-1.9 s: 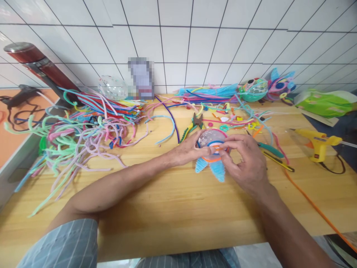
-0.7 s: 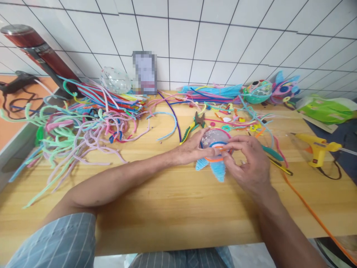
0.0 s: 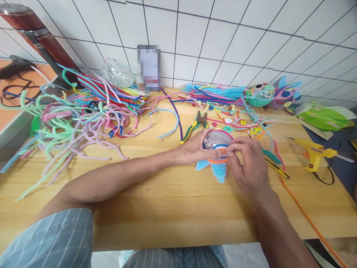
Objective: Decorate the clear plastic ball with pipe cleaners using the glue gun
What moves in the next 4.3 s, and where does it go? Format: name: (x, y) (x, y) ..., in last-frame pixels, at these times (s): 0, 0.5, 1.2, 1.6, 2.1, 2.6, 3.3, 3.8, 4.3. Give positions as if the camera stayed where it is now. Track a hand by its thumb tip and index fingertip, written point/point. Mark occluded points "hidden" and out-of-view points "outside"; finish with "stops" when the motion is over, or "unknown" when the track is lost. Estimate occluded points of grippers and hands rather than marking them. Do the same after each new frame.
clear plastic ball with pipe cleaner rings and blue fins: (217, 146) (217, 146) (217, 145) (216, 145) (217, 144) (217, 144) (218, 145) (221, 143) (223, 142)
left hand: (222, 155)/(217, 134) (224, 154)/(220, 135) (221, 151)/(217, 133) (220, 150)/(216, 134) (220, 147)/(218, 133) (216, 146)/(215, 130) (221, 155)/(222, 129) (219, 147)/(223, 145) (217, 152)/(222, 151)

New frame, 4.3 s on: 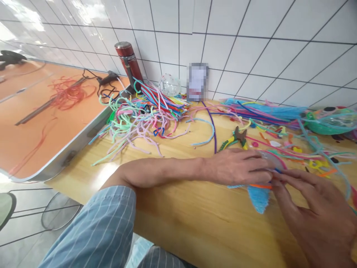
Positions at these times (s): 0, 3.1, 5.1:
left hand: (259, 177)/(263, 178) (269, 171)/(273, 159) unknown
right hand: (270, 176)/(273, 174) (267, 178)/(267, 165) unknown

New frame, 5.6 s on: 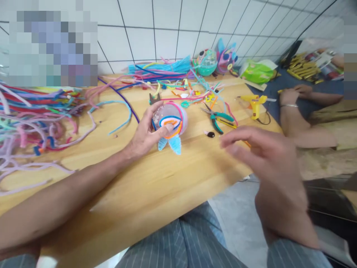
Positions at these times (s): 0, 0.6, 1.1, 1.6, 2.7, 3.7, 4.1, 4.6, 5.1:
clear plastic ball with pipe cleaner rings and blue fins: (171, 121) (174, 123) stops
yellow hot glue gun: (254, 102) (253, 101) (271, 88) (225, 144) (192, 160) (190, 160) (188, 161) stops
left hand: (174, 126)/(165, 104) (181, 137)/(173, 108) (185, 143)/(176, 109) (186, 141)/(173, 109) (185, 137)/(174, 110) stops
right hand: (224, 151)/(223, 147) (245, 105)/(257, 108) (251, 99)/(257, 100) (221, 148)/(217, 139) (205, 159)/(194, 143) (209, 159)/(191, 143) (208, 158)/(191, 142) stops

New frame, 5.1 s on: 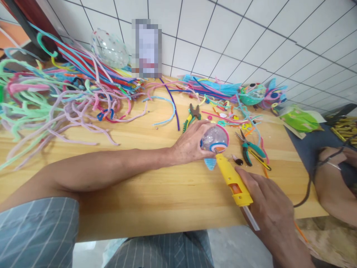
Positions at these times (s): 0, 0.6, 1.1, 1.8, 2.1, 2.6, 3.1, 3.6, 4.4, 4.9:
yellow hot glue gun: (234, 182) (236, 182) (304, 165) (295, 158) (291, 154) stops
right hand: (243, 187)/(238, 163) (243, 189)/(237, 165) (279, 166)/(278, 165) unknown

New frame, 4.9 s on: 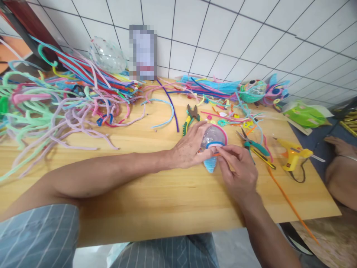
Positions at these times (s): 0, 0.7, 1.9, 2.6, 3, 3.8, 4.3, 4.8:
yellow hot glue gun: (294, 153) (294, 153) (295, 153) (265, 174) (253, 168) stops
right hand: (220, 156)/(215, 146) (222, 155)/(218, 146) (282, 151)/(293, 161) (247, 176)/(248, 176) (240, 171)/(237, 167) (238, 169)/(239, 170) (239, 170)/(239, 172) (239, 169)/(241, 172)

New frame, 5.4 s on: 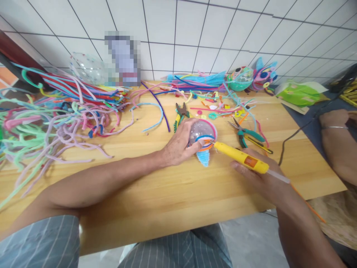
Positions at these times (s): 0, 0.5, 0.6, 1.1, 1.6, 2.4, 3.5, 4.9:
yellow hot glue gun: (242, 157) (242, 157) (243, 157) (243, 157) (259, 158) (295, 137) (290, 137) (290, 137)
right hand: (232, 161)/(236, 163) (234, 163)/(237, 163) (234, 163)/(238, 164) (233, 162)/(238, 166) (241, 163)/(244, 163) (279, 143)/(288, 149) (209, 156)/(209, 140) (208, 156)/(208, 140)

